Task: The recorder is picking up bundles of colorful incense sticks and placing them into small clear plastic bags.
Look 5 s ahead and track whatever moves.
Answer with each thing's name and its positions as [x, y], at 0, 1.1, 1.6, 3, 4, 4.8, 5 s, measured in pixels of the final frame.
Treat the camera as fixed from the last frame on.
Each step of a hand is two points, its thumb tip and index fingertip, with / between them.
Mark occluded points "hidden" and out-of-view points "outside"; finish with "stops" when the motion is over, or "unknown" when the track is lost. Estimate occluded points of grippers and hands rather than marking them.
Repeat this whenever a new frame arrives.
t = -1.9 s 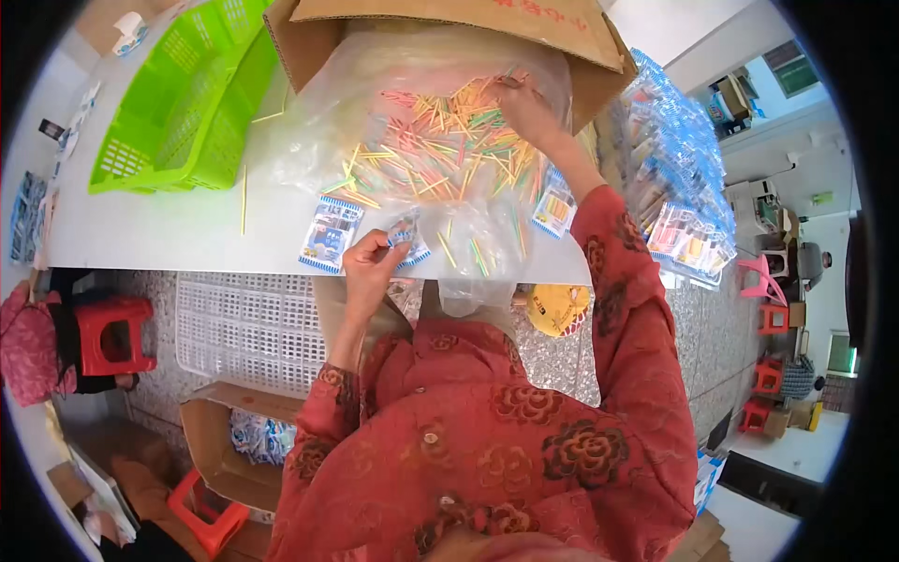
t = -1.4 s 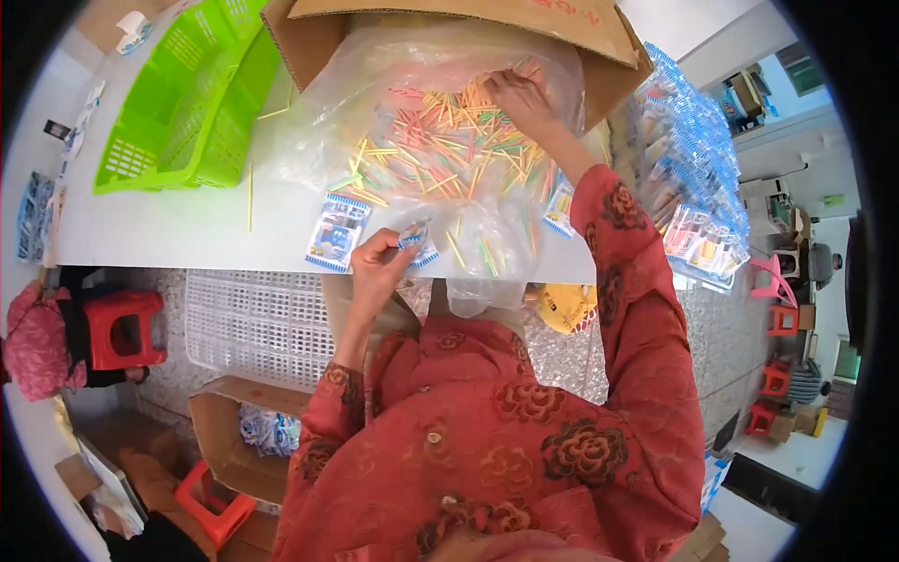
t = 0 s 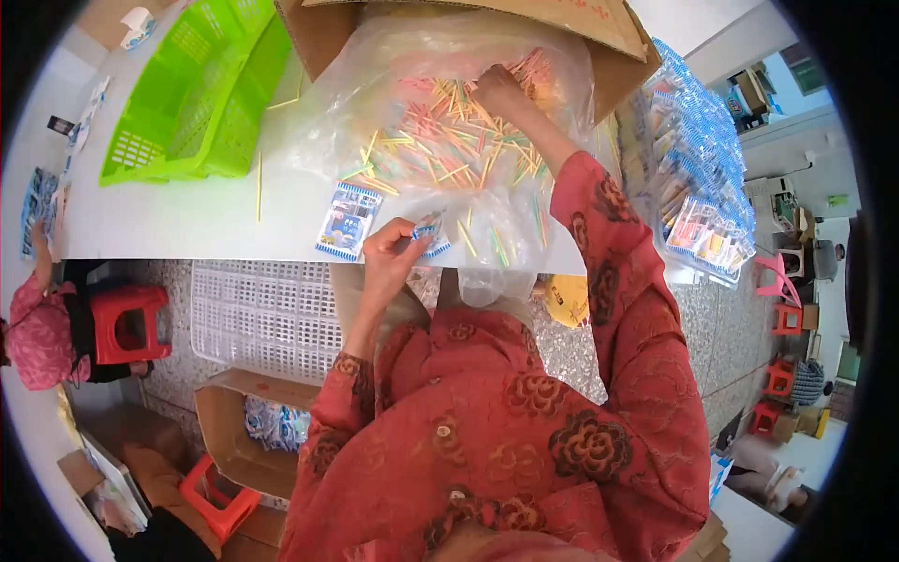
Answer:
small blue-and-white plastic bag: [430, 235] [431, 234] [429, 236] [450, 227] [450, 223] [464, 191] [467, 193]
bundle of pink and orange sticks: hidden [490, 139] [494, 141] [476, 169] [468, 189] stops
left hand: [424, 240]/[422, 237] [430, 237]/[427, 236] [422, 237]/[419, 235] [442, 227]/[437, 230] [444, 227]/[440, 227] [454, 205]/[454, 197] [457, 205]/[456, 197]
right hand: [477, 86]/[476, 80] [478, 145]/[479, 140] [485, 148]/[483, 141] [468, 178]/[464, 167] [462, 194]/[455, 184] [499, 129]/[463, 130] [490, 136]/[457, 142]

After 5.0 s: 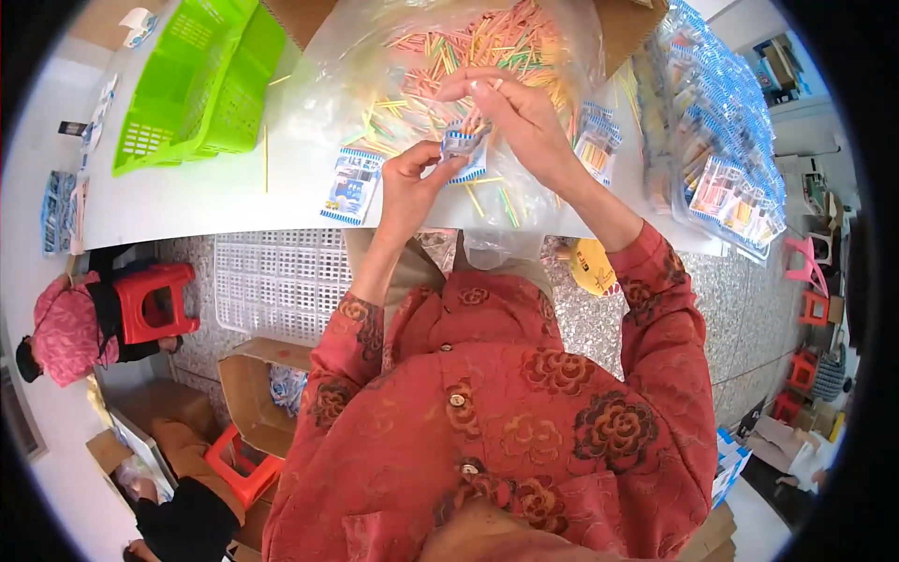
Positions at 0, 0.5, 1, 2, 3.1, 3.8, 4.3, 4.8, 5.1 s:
small blue-and-white plastic bag: [465, 150] [458, 148] [450, 140] [589, 163] [583, 143] [587, 164] stops
small blue-and-white plastic bag: [353, 185] [353, 185] [353, 185] [354, 183] [339, 180] [423, 205] [414, 199] [421, 210] [438, 222]
bundle of pink and orange sticks: [469, 143] [459, 155] [451, 149] hidden hidden hidden hidden hidden hidden
left hand: [460, 163]/[460, 156] [449, 158]/[453, 147] [428, 150]/[436, 146] [344, 180]/[329, 167] [327, 176]/[320, 176] [417, 209]/[415, 208] [424, 216]/[418, 220] [423, 220]/[411, 224] [438, 235]/[426, 235]
right hand: [480, 88]/[447, 97] [468, 112]/[447, 92] [478, 123]/[476, 120] [594, 159]/[598, 148] [572, 154]/[563, 144] [438, 187]/[445, 174] [441, 192]/[432, 158] [453, 220]/[454, 204] [464, 230]/[465, 220]

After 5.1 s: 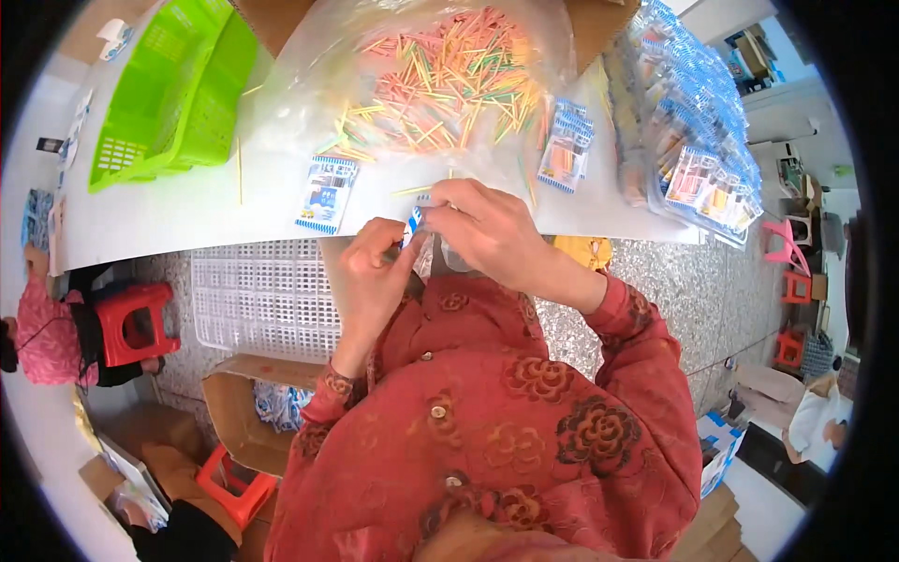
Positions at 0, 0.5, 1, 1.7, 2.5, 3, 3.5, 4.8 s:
small blue-and-white plastic bag: [416, 225] [430, 234] [413, 234] [397, 228] [409, 231] [413, 231] [413, 230] [406, 212]
left hand: [415, 239]/[404, 240] [423, 246]/[417, 244] [412, 233]/[408, 228] [398, 233]/[389, 211] [407, 239]/[401, 217] [413, 235]/[410, 233] [412, 236]/[410, 231] [406, 217]/[405, 213]
right hand: [442, 232]/[442, 221] [442, 247]/[443, 234] [426, 238]/[426, 229] [501, 66]/[480, 47] [489, 73]/[463, 63] [484, 82]/[467, 74] [482, 88]/[466, 80] [455, 93]/[459, 83]

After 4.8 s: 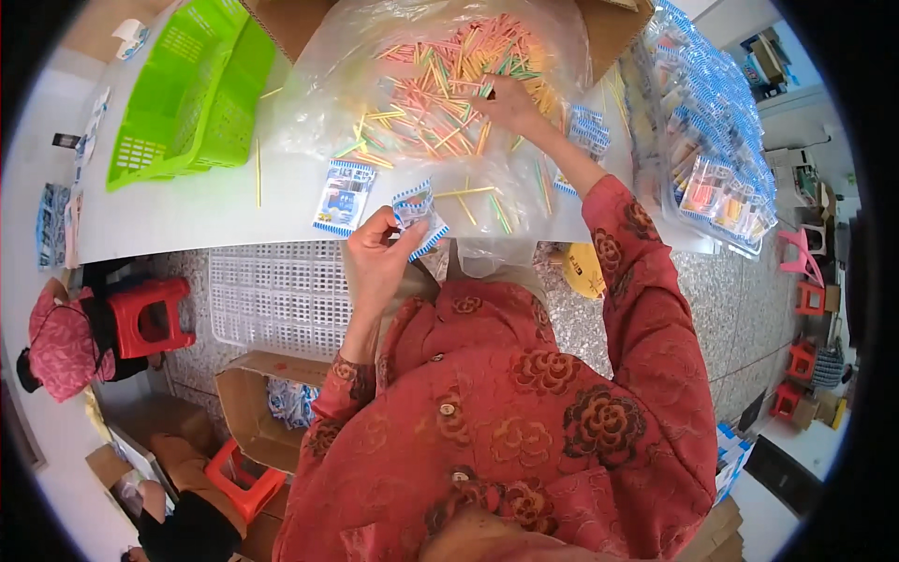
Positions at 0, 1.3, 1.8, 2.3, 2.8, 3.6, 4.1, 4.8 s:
small blue-and-white plastic bag: [419, 218] [450, 173] [452, 169] [455, 163] [463, 156] [461, 163] [463, 168] [472, 193]
bundle of green and pink sticks: [482, 90] [494, 119] [490, 115] [478, 128] [467, 151] [468, 152] [472, 146] [473, 193]
left hand: [419, 223]/[418, 219] [448, 176]/[439, 177] [449, 178]/[438, 175] [452, 173]/[446, 168] [455, 170]/[454, 166] [454, 174]/[456, 167] [452, 182]/[453, 174] [460, 194]/[462, 184]
right hand: [468, 99]/[471, 89] [477, 131]/[471, 127] [473, 123]/[468, 118] [463, 133]/[459, 127] [486, 74]/[448, 103] [457, 97]/[427, 134] [473, 87]/[420, 112] [436, 154]/[414, 120]

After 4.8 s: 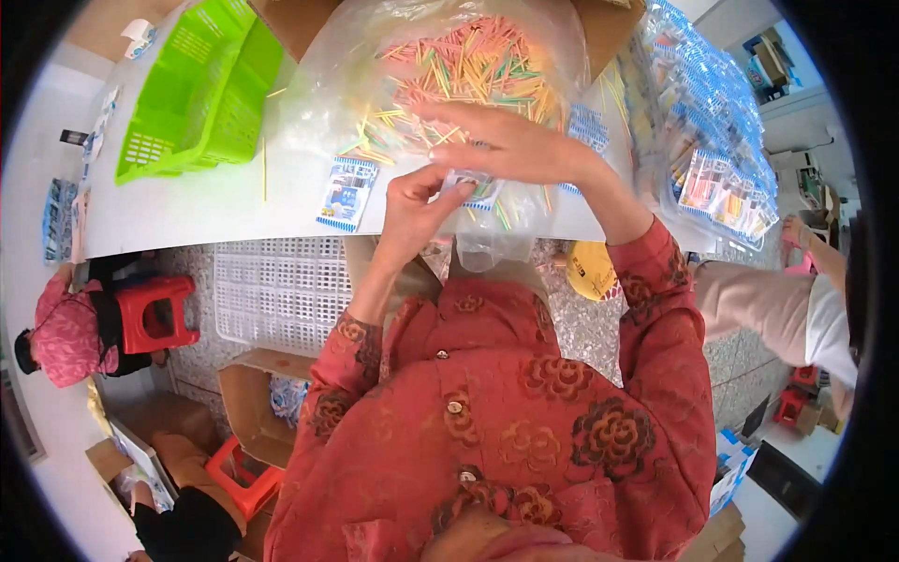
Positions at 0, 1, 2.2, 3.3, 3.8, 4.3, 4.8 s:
small blue-and-white plastic bag: [473, 187] [550, 182] [578, 169] [571, 162] stops
small blue-and-white plastic bag: [347, 192] [347, 192] [350, 191] [417, 198] [412, 193] [409, 192] [386, 200]
bundle of green and pink sticks: [476, 188] [543, 191] hidden hidden hidden hidden hidden
left hand: [463, 189]/[465, 180] [479, 190]/[481, 178] [330, 185]/[319, 185] [413, 213]/[407, 217] [413, 210]/[404, 212] [409, 213]/[402, 216] [392, 218]/[382, 227]
right hand: [439, 147]/[419, 115] [555, 178]/[551, 181] [603, 163]/[607, 150] [437, 190]/[430, 166] [438, 206]/[432, 185] [463, 124]/[458, 115] [464, 137]/[470, 126]

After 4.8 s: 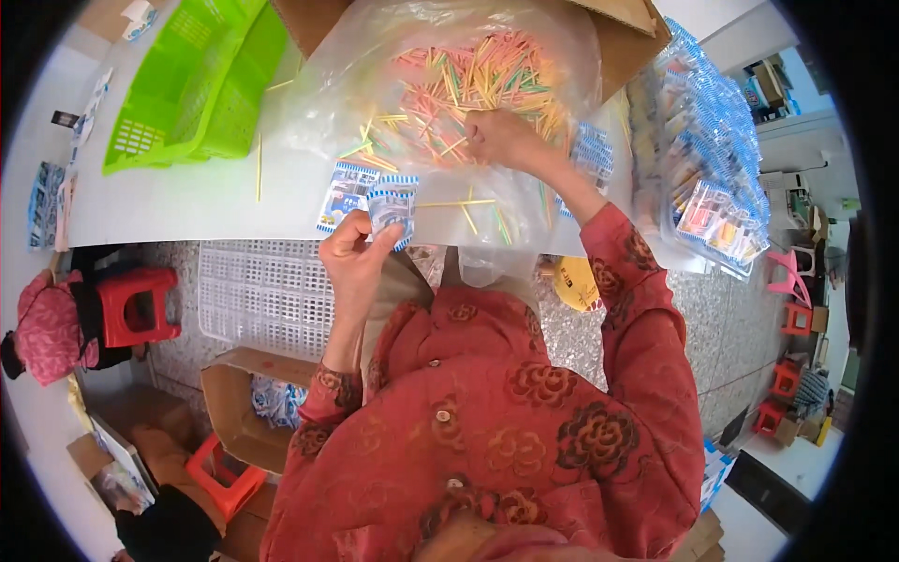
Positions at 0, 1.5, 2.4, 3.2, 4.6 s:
small blue-and-white plastic bag: [392, 211] [389, 223] [409, 215] [433, 198] [466, 182]
bundle of yellow and green sticks: hidden hidden [495, 107] [490, 119] [491, 130]
left hand: [395, 228]/[384, 237] [389, 242]/[383, 241] [406, 231]/[386, 246] [423, 218]/[415, 219] [454, 197]/[455, 188]
right hand: [470, 147]/[476, 137] [440, 88]/[438, 82] [475, 118]/[492, 122] [475, 130]/[489, 122] [477, 150]/[466, 140]

